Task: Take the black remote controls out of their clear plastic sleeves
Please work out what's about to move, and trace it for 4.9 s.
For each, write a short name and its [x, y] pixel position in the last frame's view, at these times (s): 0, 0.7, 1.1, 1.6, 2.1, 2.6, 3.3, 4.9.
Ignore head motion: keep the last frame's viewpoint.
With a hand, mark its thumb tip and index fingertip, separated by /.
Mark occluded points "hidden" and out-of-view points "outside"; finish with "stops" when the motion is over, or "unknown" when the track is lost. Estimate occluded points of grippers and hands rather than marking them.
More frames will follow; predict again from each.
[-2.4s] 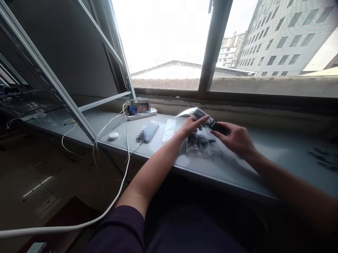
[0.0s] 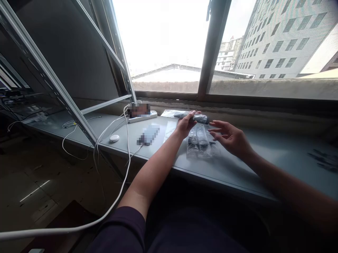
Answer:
black remote control: [191, 117] [186, 114] [187, 114] [187, 115] [189, 117] [192, 118] [198, 121] hidden
clear plastic sleeve: [184, 116] [188, 115] [191, 116] [192, 116] [195, 118] [196, 120] [201, 121] hidden
left hand: [196, 111]/[196, 111] [205, 118]/[206, 115] [207, 122]/[210, 119] [207, 119]/[211, 116] [202, 114]/[206, 115] [195, 116]/[198, 113] [192, 119]/[189, 117] [205, 118]/[210, 116]
right hand: [210, 133]/[211, 122] [207, 140]/[209, 116] [205, 139]/[202, 122] [211, 132]/[206, 121] [213, 128]/[206, 124] [212, 129]/[207, 125] [213, 128]/[210, 127] unknown

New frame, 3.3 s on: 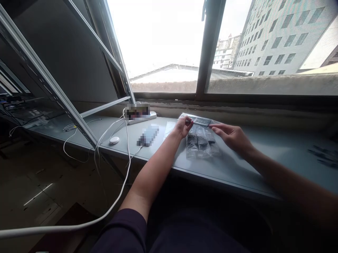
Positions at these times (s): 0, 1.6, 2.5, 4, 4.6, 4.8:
black remote control: [196, 120] hidden [212, 126] [218, 143] stops
clear plastic sleeve: [200, 121] hidden [217, 135] [218, 145] stops
left hand: [191, 119]/[188, 117] [204, 118]/[208, 115] [205, 122]/[207, 119] [204, 134]/[207, 132] [184, 129]/[180, 123] [183, 132]/[179, 128]

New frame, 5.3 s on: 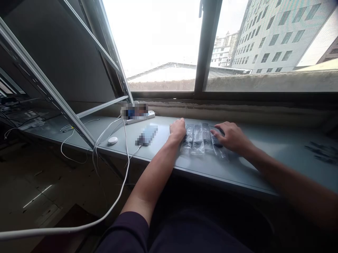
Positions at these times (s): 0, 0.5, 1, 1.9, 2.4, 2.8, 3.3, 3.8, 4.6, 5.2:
clear plastic sleeve: [173, 128] [195, 117] [193, 116] [196, 117] [197, 117] [198, 117] [198, 118] [201, 119] [197, 120] [198, 120]
left hand: [181, 128]/[184, 123] [193, 113]/[188, 107] [189, 112]/[183, 105] [206, 120]/[206, 123] [204, 117]/[202, 119] [202, 116]/[202, 120] [205, 117]/[203, 120] [203, 114]/[204, 120] [181, 113]/[183, 115] [176, 111]/[180, 112]
right hand: [212, 131]/[212, 129] [206, 135]/[204, 125] [201, 150]/[192, 134] [206, 134]/[203, 127] [209, 130]/[205, 123] [206, 135]/[200, 125] [207, 134]/[202, 126] [207, 134]/[204, 126] [207, 135]/[201, 128] [205, 136]/[201, 127]

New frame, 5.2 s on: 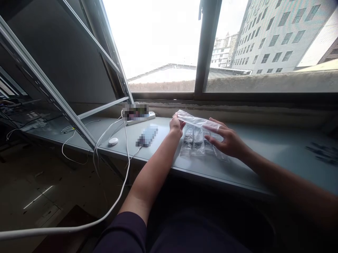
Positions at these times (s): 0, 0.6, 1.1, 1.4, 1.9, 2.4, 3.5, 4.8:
black remote control: hidden hidden hidden [232, 136] [233, 126] [227, 129] [222, 125] [221, 127]
clear plastic sleeve: [198, 121] [197, 119] [191, 118] stops
left hand: [177, 112]/[180, 113] [194, 111]/[199, 112] [188, 112]/[193, 110] [186, 112]/[190, 110] [186, 112]/[190, 111] [187, 114]/[190, 115] stops
right hand: [206, 137]/[201, 128] [205, 138]/[201, 128] [217, 127]/[212, 123] [224, 135]/[229, 134] [220, 128]/[227, 129] [224, 119]/[215, 123] [223, 120]/[215, 121] [223, 120]/[215, 120]

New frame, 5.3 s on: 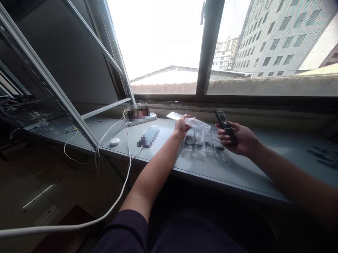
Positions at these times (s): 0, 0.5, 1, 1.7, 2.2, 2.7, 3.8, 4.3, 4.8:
black remote control: [226, 126] [224, 128] [226, 125] [227, 125] [226, 127] [225, 128] [223, 129] [217, 127] [219, 130]
clear plastic sleeve: [190, 121] [190, 121] [190, 121] [190, 121] [190, 121] [190, 121] [183, 119] stops
left hand: [187, 114]/[191, 116] [187, 114]/[191, 115] [186, 114]/[191, 115] [186, 114]/[190, 115] [186, 114]/[191, 116] [186, 115]/[190, 116] [182, 115]/[180, 116] stops
right hand: [224, 124]/[218, 122] [226, 121]/[217, 120] [225, 121]/[216, 122] [227, 119]/[217, 121] [227, 122]/[217, 122] [222, 122]/[219, 124] [216, 130]/[218, 126] [211, 133]/[217, 127] [215, 133]/[218, 128]

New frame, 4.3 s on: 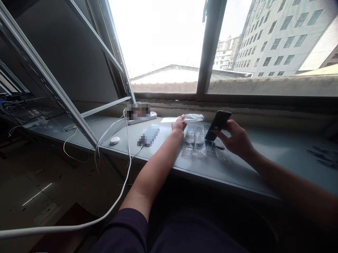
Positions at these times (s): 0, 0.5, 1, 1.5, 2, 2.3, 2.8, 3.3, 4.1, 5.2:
black remote control: [218, 126] [220, 129] [214, 125] [210, 128] [210, 128] [207, 125] [208, 122] [206, 122] [192, 116] [186, 113]
clear plastic sleeve: [183, 118] [183, 118] [181, 117] [185, 112] [185, 112] [183, 113] [193, 112] [195, 115] [190, 115] [191, 116]
left hand: [183, 112]/[182, 116] [184, 114]/[182, 116] [175, 113]/[178, 112] [200, 114]/[201, 114] [204, 115]/[203, 116] [198, 112]/[197, 114] [208, 120]/[205, 122] [202, 116]/[200, 117] [196, 115]/[193, 115] [200, 115]/[198, 116]
right hand: [212, 132]/[218, 127] [215, 132]/[219, 128] [217, 127]/[217, 117] [212, 130]/[213, 122] [212, 130]/[215, 119] [211, 131]/[211, 127] [212, 129]/[215, 121] [212, 130]/[214, 122] [211, 131]/[208, 126] [213, 130]/[214, 117]

